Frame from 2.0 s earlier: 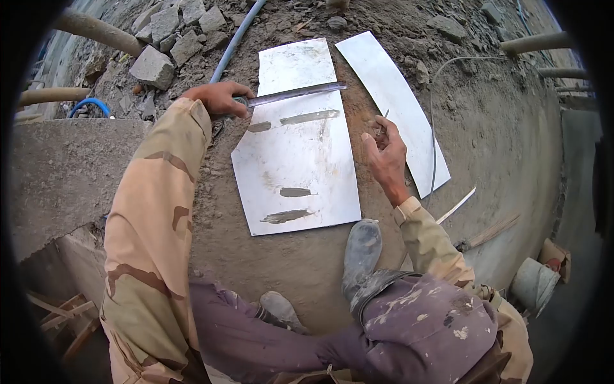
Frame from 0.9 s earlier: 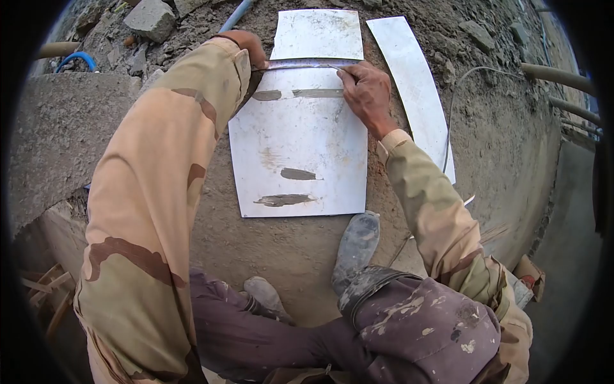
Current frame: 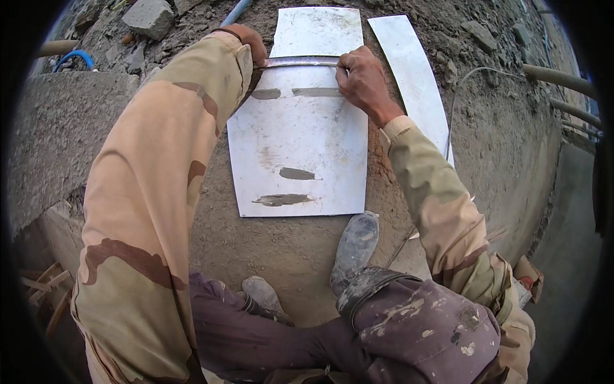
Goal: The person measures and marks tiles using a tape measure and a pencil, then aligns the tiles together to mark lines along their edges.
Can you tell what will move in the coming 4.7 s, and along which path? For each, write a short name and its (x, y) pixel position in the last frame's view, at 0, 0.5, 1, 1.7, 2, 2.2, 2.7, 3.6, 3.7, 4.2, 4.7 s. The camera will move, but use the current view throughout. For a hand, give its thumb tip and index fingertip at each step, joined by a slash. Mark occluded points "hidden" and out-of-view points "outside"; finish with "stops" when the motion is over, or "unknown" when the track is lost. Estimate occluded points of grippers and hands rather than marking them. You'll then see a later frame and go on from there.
teal tape measure: (259, 68) (259, 69) (257, 68) (256, 70) (255, 69) (240, 80) (237, 186) (240, 176) stops
pencil: (344, 69) (340, 74) (340, 69) (339, 69) (343, 84) (387, 121) (388, 215) (346, 175) (346, 174) (341, 172) (339, 171)
left hand: (266, 64)/(248, 55) (267, 68)/(249, 59) (265, 66)/(247, 58) (266, 66)/(247, 59) (264, 64)/(244, 58) (259, 75)/(245, 74) (263, 173)/(255, 172) (260, 163)/(248, 156) stops
right hand: (341, 70)/(341, 69) (342, 74)/(342, 76) (339, 70)/(339, 72) (340, 71)/(341, 75) (345, 83)/(345, 84) (385, 123)/(386, 125) (385, 212)/(385, 211) (346, 177)/(345, 174) stops

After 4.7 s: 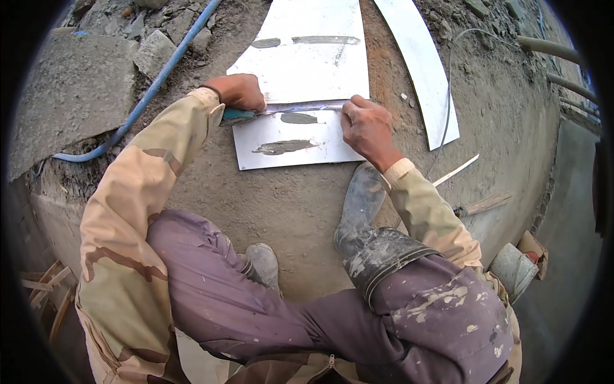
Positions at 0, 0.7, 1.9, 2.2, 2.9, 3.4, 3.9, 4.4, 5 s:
teal tape measure: (238, 114) (238, 115) (246, 124) (214, 116) (177, 120) (176, 125) (176, 125) hidden hidden
pencil: (342, 111) (345, 114) (369, 158) hidden hidden hidden (402, 110) (385, 144) (396, 145)
long narrow white tile: (424, 62) (424, 62) (424, 62) (424, 62) (415, 52) (421, 54) (347, 56) (288, 64) (284, 70)
left hand: (260, 109)/(250, 105) (259, 109)/(250, 105) (280, 109)/(274, 116) (242, 104)/(241, 98) (195, 119)/(164, 109) (228, 55)/(219, 54) (378, 26)/(365, 35) (298, 40)/(294, 42) (298, 43)/(293, 46)
right hand: (346, 116)/(348, 117) (347, 117)/(350, 118) (367, 154)/(368, 155) (420, 157)/(417, 149) (417, 117)/(457, 98) (429, 106)/(439, 100) (345, 126)/(387, 110) (364, 143)/(386, 124) (379, 150)/(398, 134)

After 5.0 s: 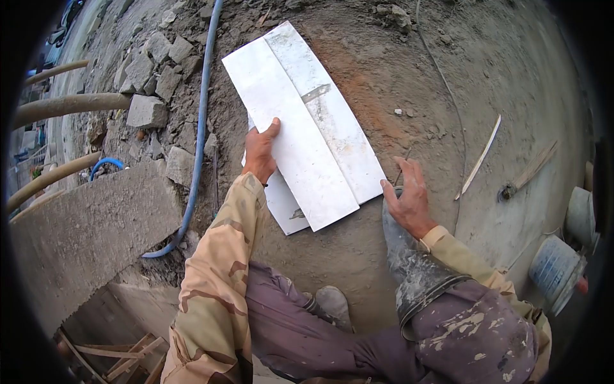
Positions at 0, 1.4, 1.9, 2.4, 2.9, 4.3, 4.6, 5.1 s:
pencil: (401, 171) (398, 191) (392, 184) (369, 163) (365, 208) (391, 195) stops
long narrow white tile: (290, 134) (284, 144) (269, 158) (250, 155) (268, 151) (293, 132) stops
left hand: (278, 119)/(279, 119) (260, 125)/(267, 125) (241, 135)/(250, 134) (226, 136)/(237, 134) (245, 129)/(253, 128) (278, 121)/(279, 119) stops
right hand: (387, 183)/(400, 158) (391, 186)/(390, 177) (395, 180)/(388, 174) (378, 169)/(368, 154) (369, 198)/(352, 188) (388, 195)/(381, 184) stops

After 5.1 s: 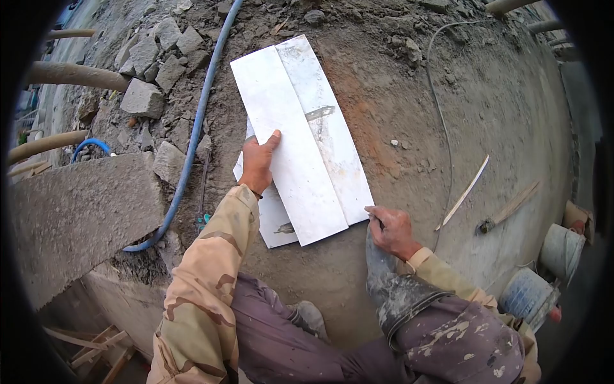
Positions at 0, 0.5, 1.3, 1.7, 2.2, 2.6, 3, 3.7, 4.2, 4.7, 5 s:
teal tape measure: (204, 221) (204, 221) (204, 221) (204, 221) (209, 226) (219, 235) (302, 228) (290, 236) (290, 237) (251, 135) (234, 82)
pencil: (377, 221) (377, 220) (379, 223) (381, 224) (393, 217) (401, 226) (401, 235) (401, 209) (393, 204) (405, 202) (410, 188)
left hand: (279, 133)/(279, 132) (278, 132)/(279, 132) (254, 130)/(262, 137) (247, 134)/(253, 145) (221, 232)/(192, 211) (230, 250)/(221, 210) (303, 243)/(307, 217) (289, 237)/(289, 229) (290, 237)/(290, 228) (249, 128)/(259, 126) (231, 66)/(239, 72)
right hand: (375, 220)/(369, 210) (374, 218)/(368, 210) (376, 221)/(371, 212) (378, 222)/(372, 213) (390, 215)/(385, 207) (396, 223)/(392, 216) (397, 232)/(393, 225) (396, 201)/(396, 203) (396, 184)/(391, 193) (411, 183)/(405, 192) (414, 171)/(410, 182)

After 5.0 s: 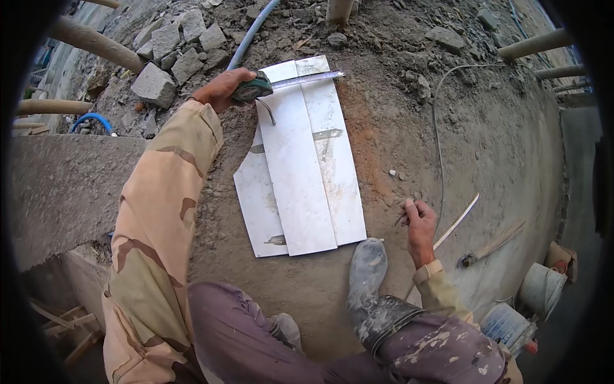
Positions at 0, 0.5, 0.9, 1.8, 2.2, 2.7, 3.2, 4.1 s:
teal tape measure: (251, 88) (241, 88) (241, 86) (240, 87) (240, 87) (240, 88) (239, 82) (274, 219)
pencil: (402, 216) (400, 215) (402, 218) (404, 222) (404, 222) (405, 224) (405, 225) (398, 242)
left hand: (252, 73)/(258, 80) (240, 74)/(244, 80) (238, 71)/(245, 77) (238, 72)/(243, 78) (237, 72)/(243, 78) (238, 73)/(243, 78) (229, 69)/(243, 73) (275, 223)/(274, 214)
right hand: (408, 201)/(403, 210) (406, 199)/(402, 209) (407, 202)/(403, 212) (409, 206)/(405, 216) (409, 206)/(405, 216) (411, 207)/(407, 217) (412, 210)/(407, 219) (404, 226)/(399, 235)

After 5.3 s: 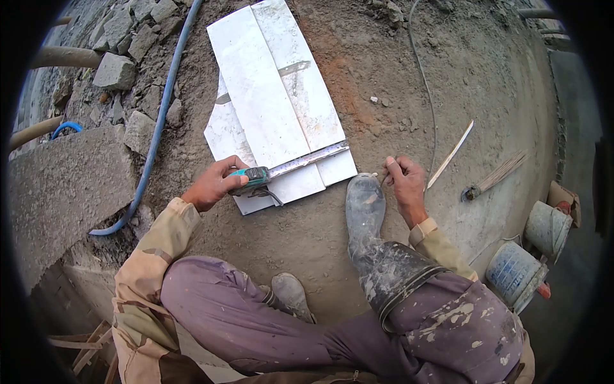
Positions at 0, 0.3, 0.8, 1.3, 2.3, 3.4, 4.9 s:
teal tape measure: (249, 180) (250, 178) (248, 179) (240, 159) (216, 105) (213, 105) (203, 73)
left hand: (247, 179)/(247, 175) (248, 178)/(247, 175) (246, 179)/(245, 174) (240, 161)/(241, 151) (210, 94)/(211, 101) (207, 94)/(209, 100) (196, 59)/(210, 60)

